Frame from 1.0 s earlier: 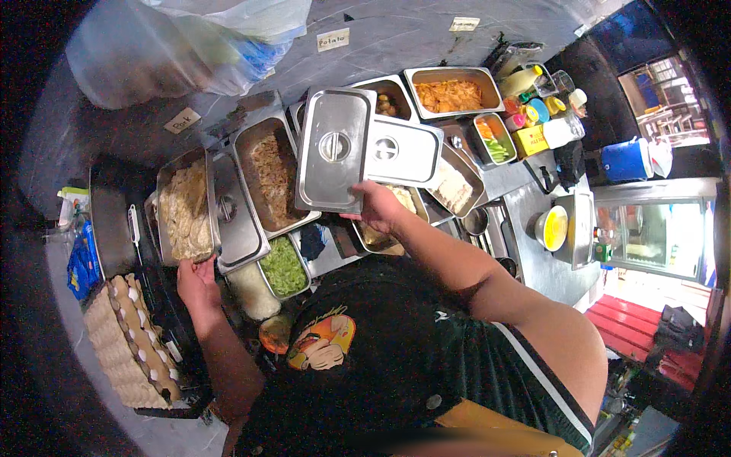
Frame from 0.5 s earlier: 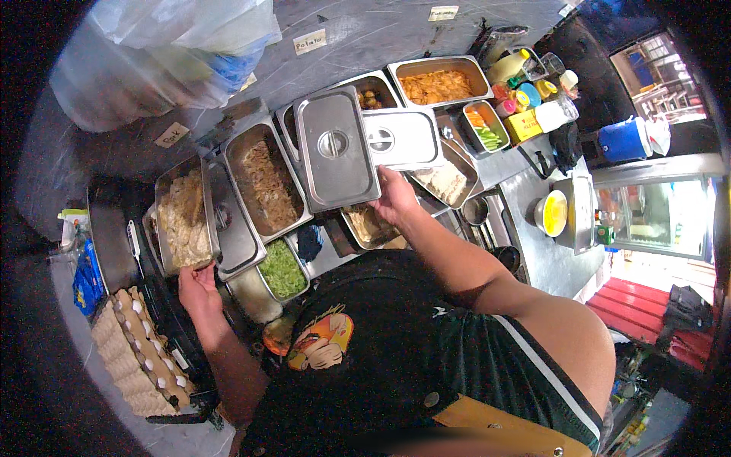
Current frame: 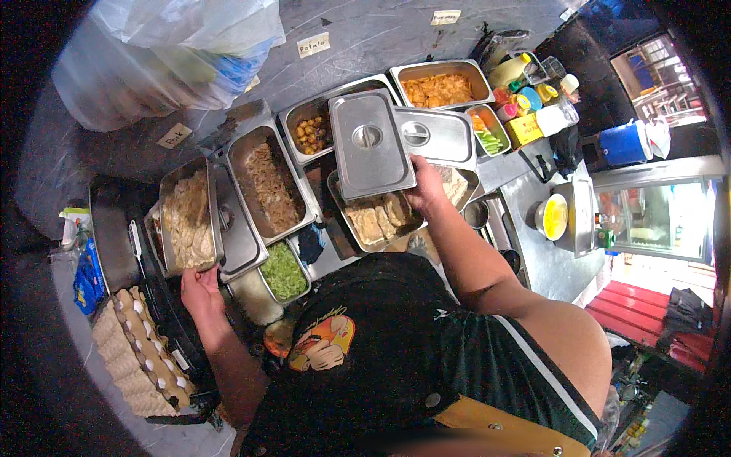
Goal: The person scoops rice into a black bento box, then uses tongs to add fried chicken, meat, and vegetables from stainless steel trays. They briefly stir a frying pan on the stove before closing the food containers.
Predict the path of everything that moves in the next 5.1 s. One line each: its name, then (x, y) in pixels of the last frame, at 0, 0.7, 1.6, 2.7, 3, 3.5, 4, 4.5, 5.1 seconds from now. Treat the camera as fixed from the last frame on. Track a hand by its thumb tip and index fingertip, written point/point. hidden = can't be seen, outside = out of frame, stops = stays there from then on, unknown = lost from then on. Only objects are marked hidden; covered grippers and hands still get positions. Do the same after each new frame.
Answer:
stainless steel pan lid: (370, 142) (404, 122) (322, 136) (302, 132) (302, 132) (298, 132) (341, 113) (321, 122) (294, 133)
stainless steel pan lid: (425, 135) (435, 92) (419, 97) (445, 94) (452, 80) (442, 85) stops
steel tray of floured chicken strips: (190, 217) (187, 223) (187, 226) (202, 223) (220, 212) (243, 215) (298, 157) (351, 111) (350, 109)
left hand: (192, 266)/(196, 268) (192, 270)/(196, 269) (195, 274)/(198, 267) (201, 277)/(204, 269) (224, 277)/(222, 267) (249, 284)/(249, 277) (274, 221)/(272, 212) (303, 133)/(301, 138) (289, 238)/(282, 239)
right hand: (410, 157)/(396, 157) (445, 133)/(439, 125) (320, 167)/(317, 165) (391, 117)/(398, 98) (406, 93)/(414, 79) (307, 162)/(293, 137) (357, 131)/(348, 117) (467, 151)/(465, 153) (469, 210)/(456, 211)

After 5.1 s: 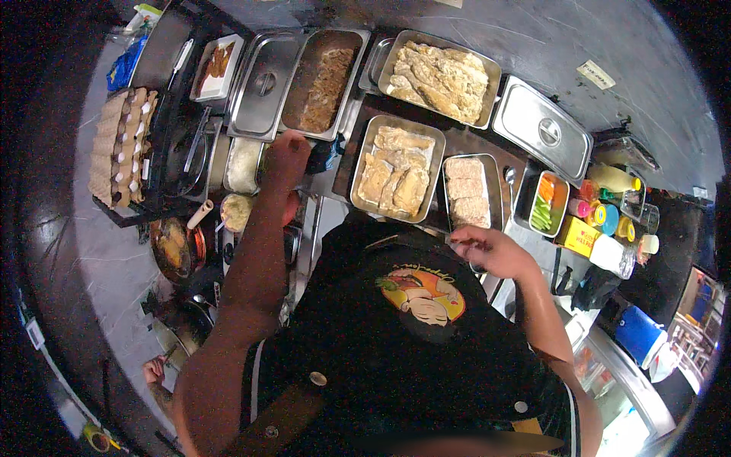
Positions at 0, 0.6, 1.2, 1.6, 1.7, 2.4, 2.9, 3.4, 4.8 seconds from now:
square steel tray of breaded fillets: (397, 168) (397, 168) (397, 168) (401, 167) (400, 166) (441, 160) (528, 134) (537, 131) (526, 122)
small steel tray of pale breaded patties: (472, 194) (472, 194) (472, 194) (476, 199) (475, 201) (577, 191) (584, 176) (584, 163) (578, 158)
left hand: (304, 140)/(299, 136) (276, 94)/(274, 81) (338, 202)/(345, 193) (360, 181)/(356, 177) (359, 177)/(357, 172) (375, 171)/(382, 162) (487, 128)/(486, 128) (503, 143)/(500, 113) (390, 230)/(384, 221)
right hand: (466, 251)/(456, 241) (399, 257)/(400, 256) (469, 249)/(466, 249) (471, 233)/(464, 234) (478, 235)/(473, 234) (573, 227)/(563, 223) (565, 199)/(557, 190) (556, 181)/(546, 176) (480, 256)/(482, 256)

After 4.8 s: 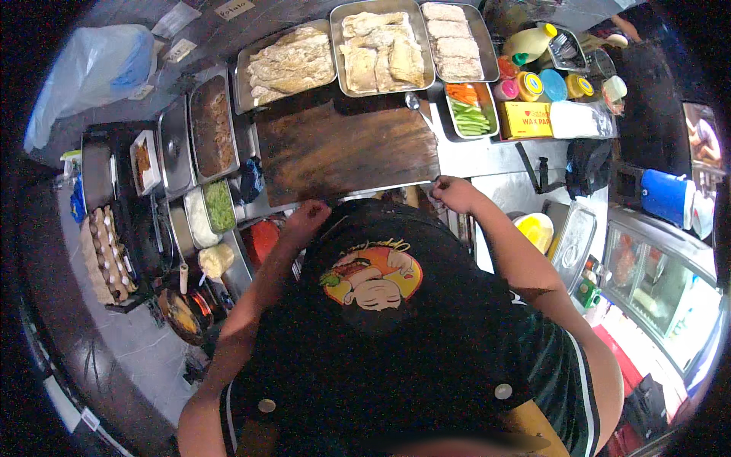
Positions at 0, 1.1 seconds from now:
left hand: (329, 214)/(324, 208) (309, 253)/(309, 245)
right hand: (434, 193)/(438, 193) (402, 101)/(396, 104)

